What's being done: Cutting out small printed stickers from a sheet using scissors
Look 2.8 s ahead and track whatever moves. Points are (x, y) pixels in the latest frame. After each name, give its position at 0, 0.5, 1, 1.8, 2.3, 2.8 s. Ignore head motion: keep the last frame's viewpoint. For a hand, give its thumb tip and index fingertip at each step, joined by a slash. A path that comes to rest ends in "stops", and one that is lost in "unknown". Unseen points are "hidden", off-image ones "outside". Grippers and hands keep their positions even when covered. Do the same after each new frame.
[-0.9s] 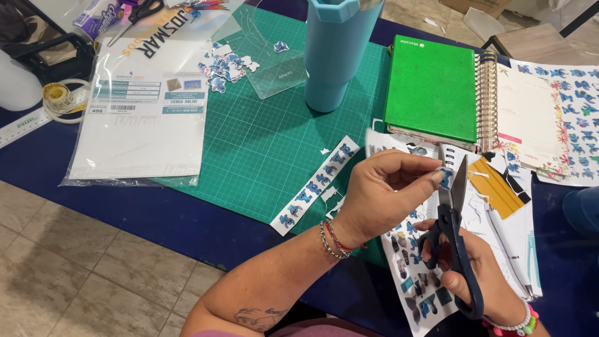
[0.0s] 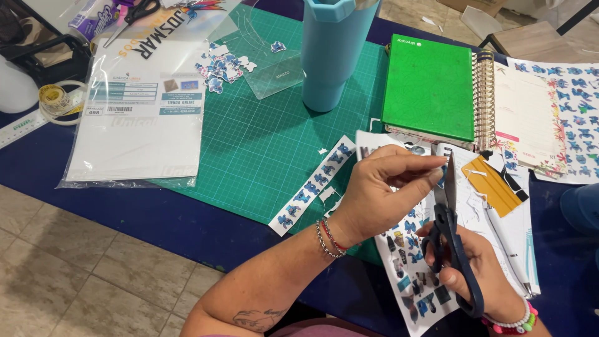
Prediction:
small blue character sticker: (444, 172) (446, 173) (448, 179) (455, 182) (454, 181) (444, 175)
left hand: (436, 177)/(441, 161) (437, 176)/(439, 162) (438, 181)/(443, 168) (445, 187)/(441, 177) (445, 189)/(440, 177) (435, 176)/(434, 165)
right hand: (445, 273)/(420, 234) (448, 269)/(439, 248) (448, 272)/(431, 240) (451, 270)/(442, 249) (448, 268)/(443, 248) (447, 268)/(447, 251)

